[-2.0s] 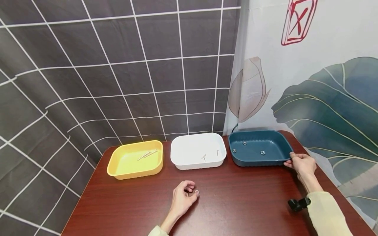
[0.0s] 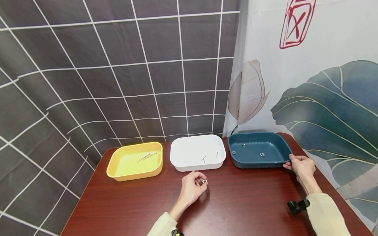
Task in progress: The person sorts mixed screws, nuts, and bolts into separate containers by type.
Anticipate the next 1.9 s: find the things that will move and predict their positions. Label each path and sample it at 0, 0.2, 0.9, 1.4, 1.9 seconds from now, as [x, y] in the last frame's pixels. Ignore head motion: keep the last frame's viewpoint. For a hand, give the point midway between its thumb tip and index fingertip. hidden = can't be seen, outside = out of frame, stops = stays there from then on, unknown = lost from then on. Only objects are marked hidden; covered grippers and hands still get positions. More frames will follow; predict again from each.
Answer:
small silver hex nut: [204, 182] [212, 174] [234, 155] [242, 152] hidden
left hand: [208, 183] [215, 176] [239, 156] [247, 153] unknown

